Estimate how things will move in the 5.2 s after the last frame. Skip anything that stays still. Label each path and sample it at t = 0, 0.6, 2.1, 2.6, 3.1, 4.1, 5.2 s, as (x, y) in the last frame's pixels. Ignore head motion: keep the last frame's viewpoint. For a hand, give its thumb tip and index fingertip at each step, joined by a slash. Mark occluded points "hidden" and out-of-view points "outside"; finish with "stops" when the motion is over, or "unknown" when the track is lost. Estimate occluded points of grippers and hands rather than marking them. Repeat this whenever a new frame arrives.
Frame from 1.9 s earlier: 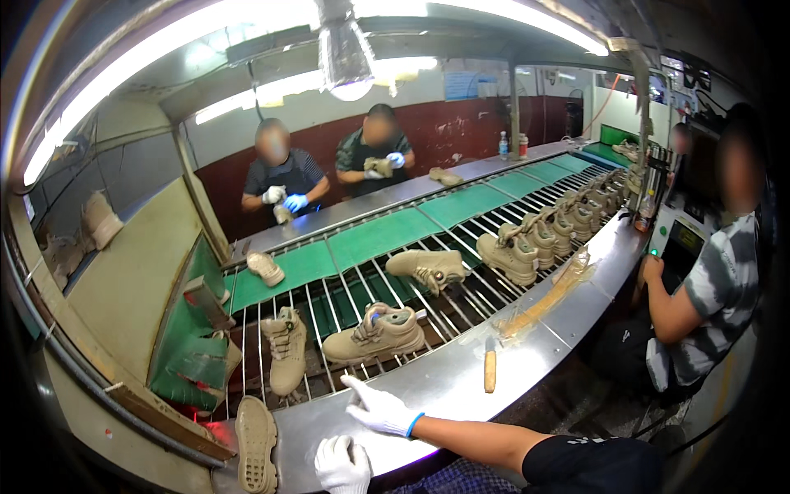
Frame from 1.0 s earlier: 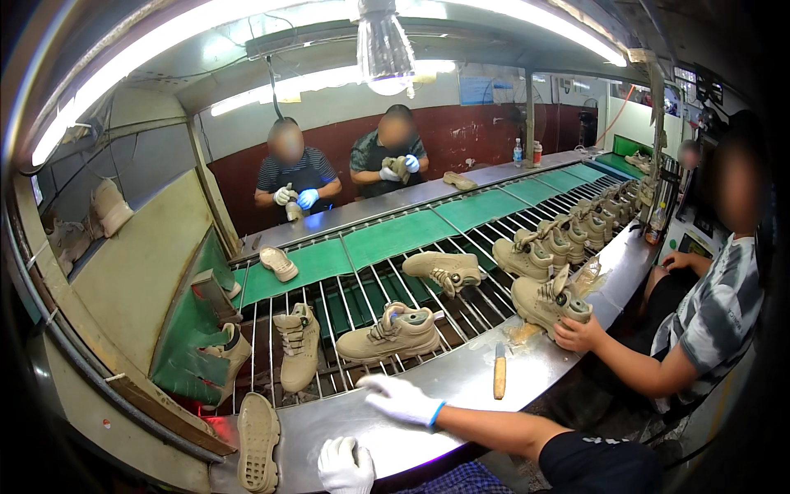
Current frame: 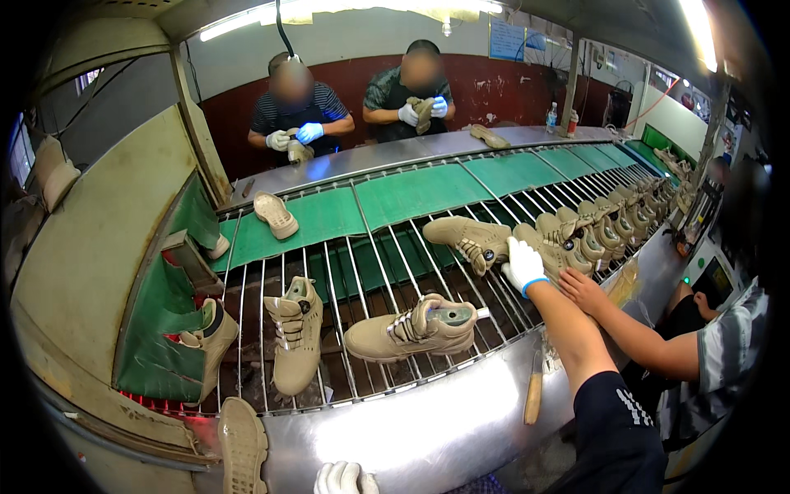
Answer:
tan boot upper with dial closure: (411, 331) (411, 331) (453, 467) (465, 467) (453, 446) (445, 446) (472, 493)
tan rubber sole: (243, 447) (243, 447) (243, 447) (255, 454) (340, 476) (344, 484) (429, 493)
tan boot with sole: (469, 240) (460, 237) (599, 284) hidden hidden hidden hidden
left hand: (368, 476)/(355, 465) (364, 474)/(349, 463) (404, 452)/(387, 426) (254, 407)/(238, 399) (278, 413)/(299, 407) (290, 422)/(309, 415) (421, 490)/(427, 466)
right hand: (504, 263)/(506, 238) (473, 258)/(472, 253) (470, 469)/(449, 471) (481, 461)/(454, 468) (466, 454)/(443, 455) (463, 456)/(440, 458) (488, 482)/(450, 487)

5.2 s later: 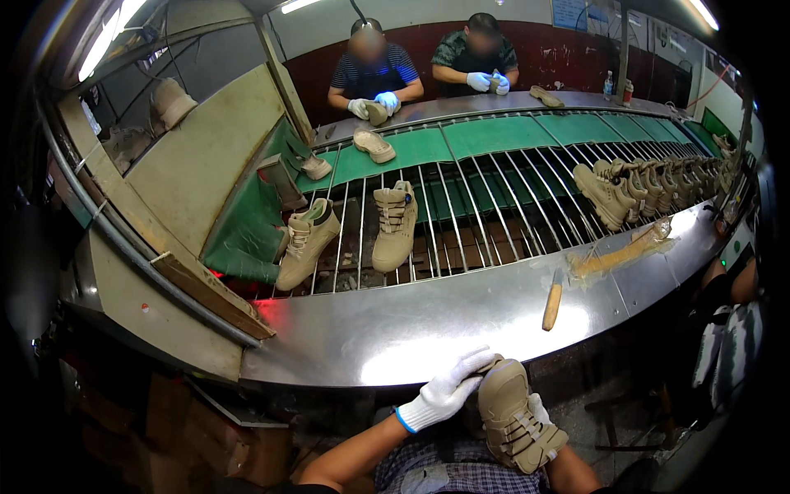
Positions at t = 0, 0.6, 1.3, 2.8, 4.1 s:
tan rubber sole: (484, 377) (480, 365) (481, 367) (496, 372) (491, 398)
left hand: (476, 377)/(485, 351) (468, 376)/(480, 353) (463, 380)/(474, 356) (488, 395)/(497, 361) (487, 415)/(498, 380)
right hand: (532, 393)/(497, 399) (523, 398)/(496, 403) (511, 401)/(484, 407) (519, 404)/(486, 407) (546, 401)/(500, 405)

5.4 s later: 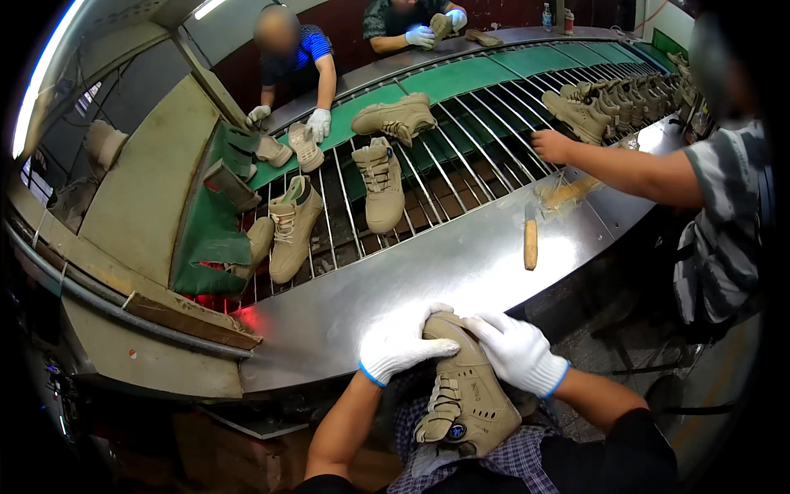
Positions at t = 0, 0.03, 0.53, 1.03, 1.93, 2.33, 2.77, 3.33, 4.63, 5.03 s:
tan boot upper with dial closure: (467, 389) (466, 389) (461, 387) (461, 394) (454, 391) (425, 361) (456, 378) (459, 365) (465, 364) (452, 361)
tan rubber sole: (467, 327) (466, 327) (477, 344) (483, 352) (496, 376) (435, 334) (458, 411) (469, 406) (475, 390) (506, 358)
left hand: (455, 347)/(448, 312) (455, 346)/(448, 311) (445, 335)/(445, 310) (456, 307)/(449, 315) (378, 297)/(404, 281) (332, 334)/(390, 310) (465, 329)/(474, 341) (456, 385)/(450, 367) (438, 407)/(427, 370) (433, 403)/(421, 317)
right hand: (484, 345)/(473, 320) (478, 339)/(468, 316) (490, 373)/(477, 325) (485, 357)/(467, 327) (422, 351)/(404, 298) (511, 387)/(480, 296) (477, 417)/(482, 360) (465, 428)/(468, 388) (472, 410)/(476, 344) (463, 347)/(443, 309)

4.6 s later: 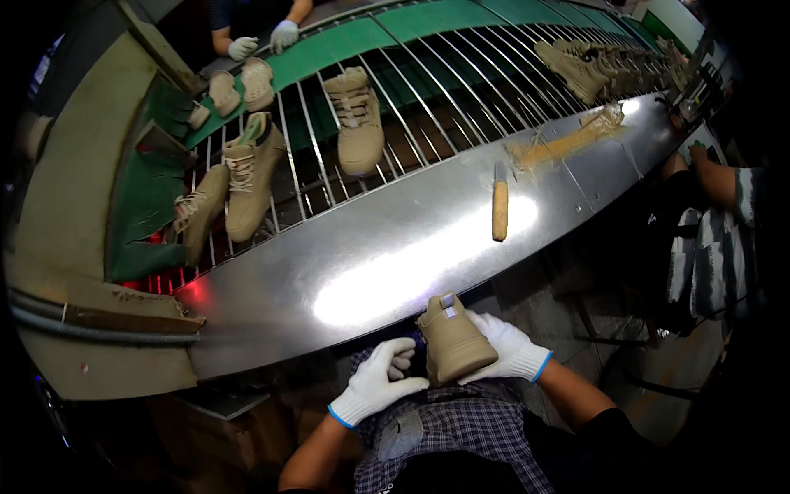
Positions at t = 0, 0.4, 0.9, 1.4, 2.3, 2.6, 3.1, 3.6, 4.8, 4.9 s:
tan boot upper with dial closure: (452, 333) (450, 341) (390, 219) (321, 209) (333, 208) (334, 201) (327, 214) (331, 250) (318, 234) (310, 232)
tan rubber sole: (465, 363) (518, 336) (419, 178) (353, 182) (363, 176) (366, 174) (351, 182) (354, 196) (325, 178) (317, 176)
wooden-handled knife: (500, 204) (500, 204) (500, 204) (499, 200) (498, 194) (487, 176) (396, 315) (394, 267) (504, 216) (504, 216)
left hand: (426, 386)/(409, 342) (435, 400)/(414, 291) (419, 249)/(347, 201) (318, 198)/(276, 184) (333, 204)/(276, 186) (328, 184)/(272, 172) (318, 210)/(262, 192) (357, 263)/(274, 245) (325, 245)/(264, 226) (310, 239)/(256, 225)
right hand: (464, 386)/(462, 310) (459, 320)/(429, 272) (418, 167)/(394, 144) (314, 149)/(328, 114) (497, 206)/(498, 181) (474, 183)/(474, 170) (376, 269)/(366, 281) (390, 280)/(385, 277) (341, 211)/(346, 165) (342, 214)/(341, 175)

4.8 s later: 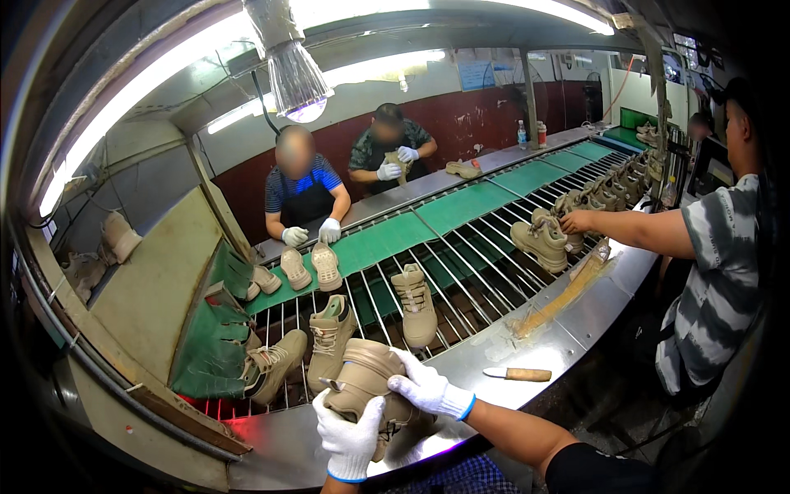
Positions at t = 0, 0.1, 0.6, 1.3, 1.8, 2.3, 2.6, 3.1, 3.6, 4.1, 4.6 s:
tan boot upper with dial closure: (370, 395) (364, 394) (400, 387) (452, 428) (445, 426) (421, 410) (427, 417) (418, 428) (403, 426) stops
tan rubber sole: (377, 358) (370, 357) (413, 354) (458, 401) (450, 401) (423, 390) (445, 392) (437, 390) (419, 386) stops
wooden-handled knife: (520, 374) (520, 374) (520, 374) (520, 374) (520, 374) (496, 372) (513, 365) (457, 409) (425, 400) (430, 401) (415, 404)
left hand: (376, 401)/(331, 386) (364, 398)/(324, 385) (416, 409)/(372, 388) (484, 454)/(463, 429) (470, 450)/(481, 429) (464, 442)/(458, 416) (447, 420)/(433, 380) (439, 420)/(426, 377) (422, 410)/(410, 372) stops
right hand: (388, 381)/(390, 349) (388, 383)/(387, 356) (436, 391)/(440, 356) (503, 397)/(497, 383) (493, 407)/(489, 387) (499, 376)/(503, 355) (521, 372)/(524, 361) (459, 419)/(471, 409) (434, 417)/(436, 408) (436, 414)/(451, 405) (432, 387)/(432, 372)

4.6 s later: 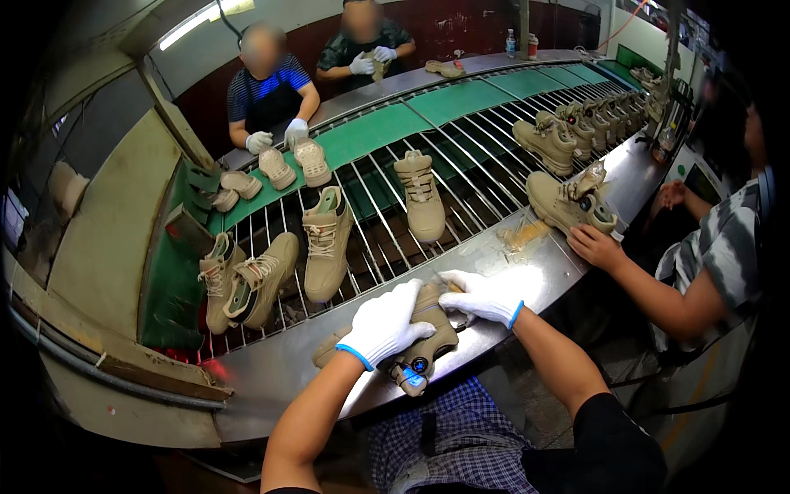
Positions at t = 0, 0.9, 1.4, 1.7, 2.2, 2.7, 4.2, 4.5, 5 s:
tan boot upper with dial closure: (407, 342) (391, 349) (387, 350) (397, 346) (383, 347) (362, 409) (479, 149) stops
tan rubber sole: (423, 298) (383, 315) (383, 316) (395, 313) (359, 323) (381, 375) (484, 145) (484, 145) hidden
left hand: (430, 328)/(416, 281) (364, 324)/(365, 308) (369, 329)/(377, 314) (377, 323)/(384, 311) (297, 358)/(295, 347) (312, 336)/(328, 332) (297, 384)/(293, 377) (295, 386)/(290, 379) (291, 388)/(286, 382)
right hand: (443, 297)/(439, 279) (429, 344)/(420, 308) (414, 346)/(397, 323) (429, 336)/(413, 309) (466, 277)/(460, 255) (413, 401)/(403, 379) (341, 280)/(343, 275) (336, 282)/(338, 280) (333, 283)/(334, 280)

